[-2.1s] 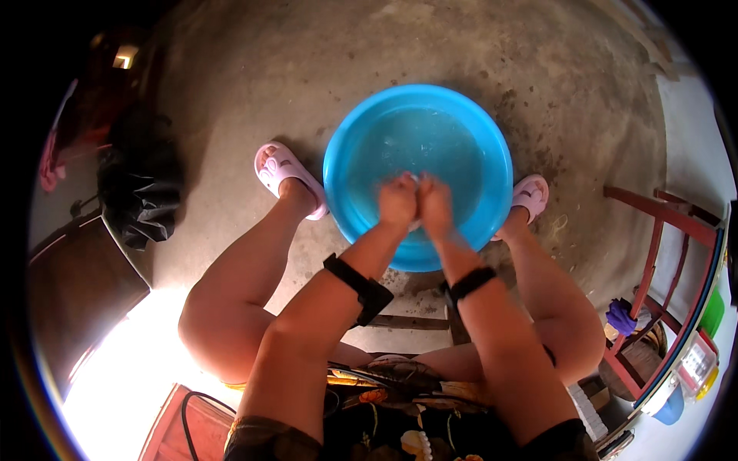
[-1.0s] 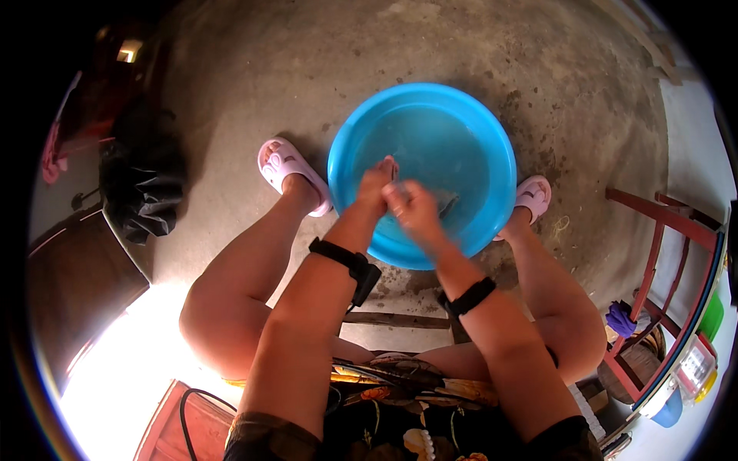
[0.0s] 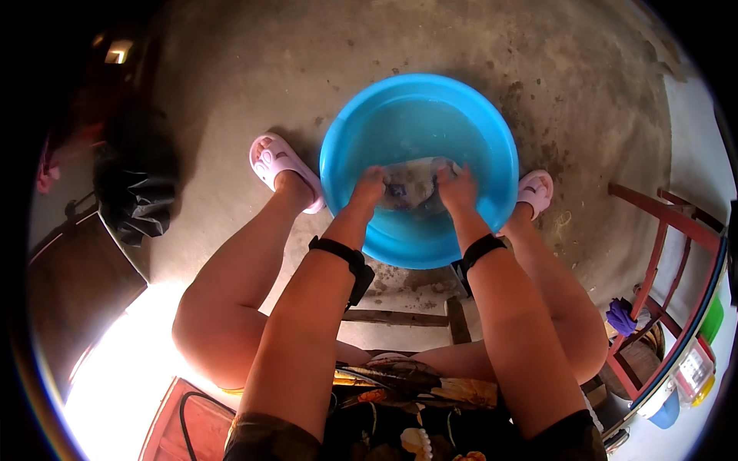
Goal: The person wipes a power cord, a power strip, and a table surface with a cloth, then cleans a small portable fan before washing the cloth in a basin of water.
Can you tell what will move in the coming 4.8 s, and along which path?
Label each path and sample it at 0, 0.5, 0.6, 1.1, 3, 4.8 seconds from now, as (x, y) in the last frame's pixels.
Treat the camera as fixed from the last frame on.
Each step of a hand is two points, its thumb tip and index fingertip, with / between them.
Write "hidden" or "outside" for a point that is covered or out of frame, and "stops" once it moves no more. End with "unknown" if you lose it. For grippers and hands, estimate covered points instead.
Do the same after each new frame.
white cloth with blue pattern: (413, 184) (421, 188) (414, 204) (406, 198) (404, 204) (404, 189)
left hand: (380, 169)/(382, 173) (410, 168)/(420, 179) (416, 165)/(420, 179) (416, 182)/(418, 188) (404, 173)/(399, 174) (379, 160)/(382, 168)
right hand: (442, 168)/(460, 163) (416, 171)/(417, 182) (423, 168)/(420, 182) (420, 173)/(418, 184) (413, 170)/(408, 186) (422, 173)/(425, 179)

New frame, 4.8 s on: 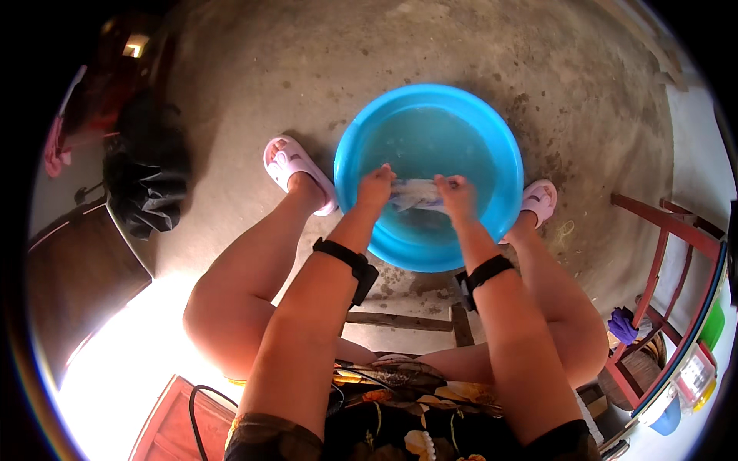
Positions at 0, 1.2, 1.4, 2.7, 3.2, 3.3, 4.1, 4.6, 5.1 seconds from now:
white cloth with blue pattern: (416, 195) (440, 208) (440, 208) hidden (420, 196) (420, 211) (419, 202) (416, 203) (430, 188)
left hand: (393, 166)/(396, 174) (431, 182)/(433, 188) (435, 186)/(433, 191) (415, 176)/(426, 188) (433, 180)/(438, 194) (421, 175)/(423, 189) (416, 173)/(422, 185) (420, 161)/(423, 179) (420, 166)/(417, 176)
right hand: (434, 180)/(436, 186) (443, 173)/(436, 190) (445, 167)/(436, 187) (420, 178)/(416, 186) (446, 180)/(439, 193) (432, 183)/(426, 194) (425, 183)/(420, 190) (428, 171)/(422, 187) (452, 156)/(443, 172)

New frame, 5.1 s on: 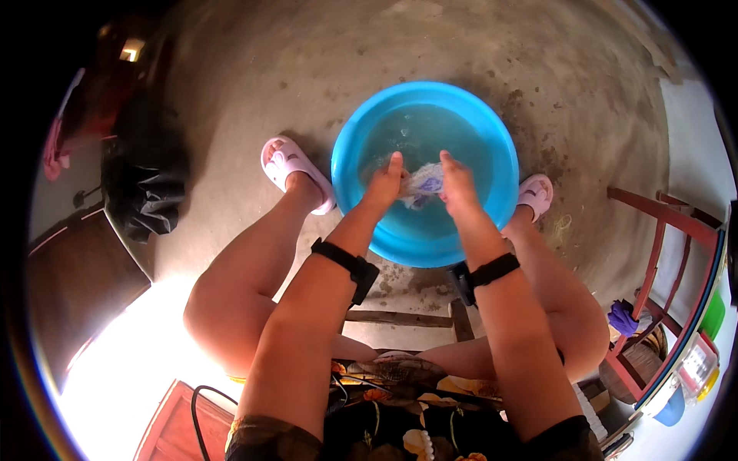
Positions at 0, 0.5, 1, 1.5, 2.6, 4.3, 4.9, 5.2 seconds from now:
white cloth with blue pattern: (422, 183) (410, 168) (412, 156) (400, 170) (402, 178) (402, 175) (414, 181) (414, 169)
left hand: (412, 162)/(408, 172) (391, 152)/(384, 154) (397, 141)/(406, 141) (384, 168)/(399, 173) (390, 163)/(397, 172) (391, 161)/(408, 173) (397, 157)/(403, 161) (380, 139)/(387, 140)
right hand: (443, 151)/(435, 167) (432, 184)/(448, 183) (417, 183)/(432, 169) (384, 204)/(382, 199) (412, 182)/(411, 189) (394, 186)/(394, 178) (426, 193)/(432, 180) (442, 198)/(447, 182)

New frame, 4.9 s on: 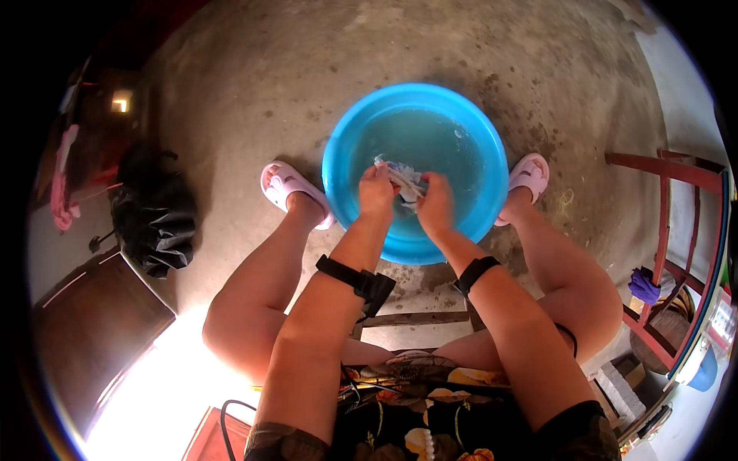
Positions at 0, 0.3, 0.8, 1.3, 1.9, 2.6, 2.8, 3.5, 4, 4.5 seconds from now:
white cloth with blue pattern: (405, 183) (402, 171) (399, 187) (395, 182) (401, 186) (394, 193) (386, 188) (389, 174) (404, 195) (389, 179)
left hand: (383, 162)/(391, 166) (363, 149)/(372, 148) (390, 177)/(400, 183) (384, 172)/(399, 188) (393, 177)/(409, 190) (379, 191)/(387, 204) (354, 176)/(370, 183) (371, 173)/(391, 187) (392, 176)/(403, 185) (387, 175)/(403, 190)
right hand: (418, 192)/(422, 179) (436, 194)/(437, 178) (397, 193)/(400, 194) (396, 185)/(398, 194) (416, 179)/(412, 191) (428, 222)/(428, 217) (411, 202)/(411, 196) (387, 187)/(392, 200) (406, 177)/(407, 191) (407, 176)/(404, 194)

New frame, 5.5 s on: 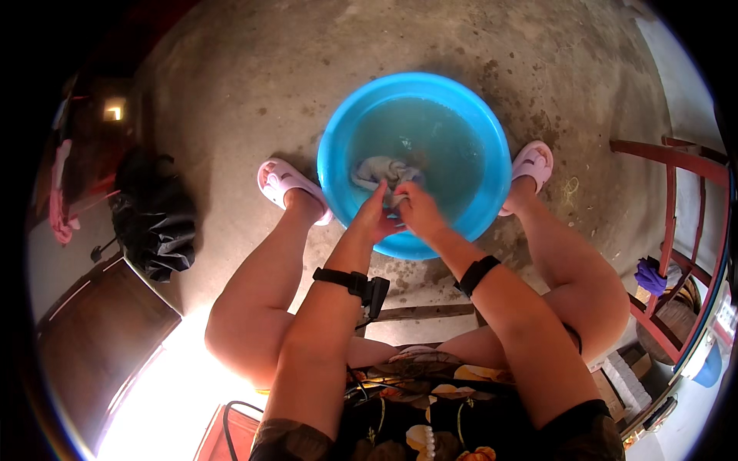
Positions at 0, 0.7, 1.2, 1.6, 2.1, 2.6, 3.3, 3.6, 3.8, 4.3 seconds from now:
white cloth with blue pattern: (389, 177) (403, 184) (403, 185) (397, 167) (447, 172) (423, 192) (414, 190) (394, 182) (398, 196) (404, 178)
left hand: (384, 182)/(397, 192) (392, 181)/(406, 187) (393, 169)/(398, 166) (385, 174)/(380, 145) (411, 163)/(450, 178) (429, 177)/(443, 180) (421, 184)/(438, 193) (410, 176)/(424, 191) (399, 170)/(417, 178) (418, 186)/(421, 169)
right hand: (394, 202)/(397, 200) (412, 167)/(406, 176) (411, 165)/(402, 176) (412, 155)/(407, 152) (484, 150)/(471, 149) (448, 153)/(448, 169) (448, 155)/(445, 169) (428, 170)/(428, 178) (417, 193)/(419, 197) (451, 193)/(454, 163)

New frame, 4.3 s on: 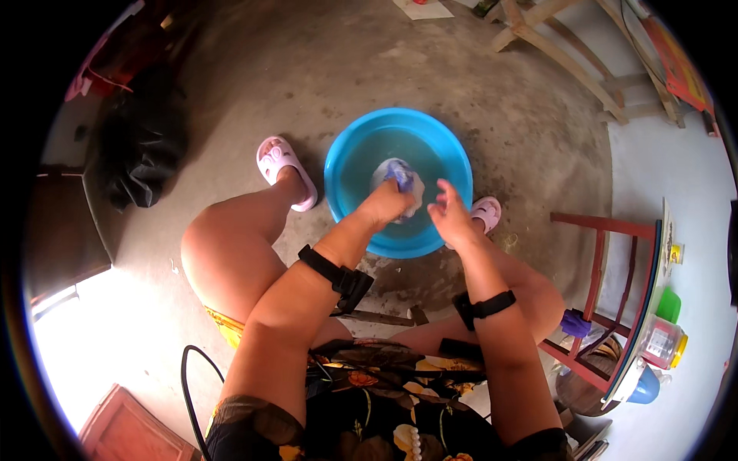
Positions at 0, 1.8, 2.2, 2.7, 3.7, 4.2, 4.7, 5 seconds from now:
white cloth with blue pattern: (399, 183) (410, 204) (393, 207) (386, 219) (450, 184) (471, 162) (476, 178) (466, 169)
left hand: (410, 190)/(412, 182) (415, 173)/(422, 184) (416, 176)/(422, 196) (410, 176)/(418, 196) (398, 161)/(397, 157) (415, 183)/(420, 193) (429, 194)/(424, 185) (433, 216)/(436, 201)
right hand: (431, 204)/(438, 184) (430, 171)/(420, 183) (432, 181)/(423, 198) (434, 173)/(421, 190) (486, 157)/(473, 155) (530, 149)/(502, 136) (521, 155)/(491, 141) (524, 151)/(498, 139)

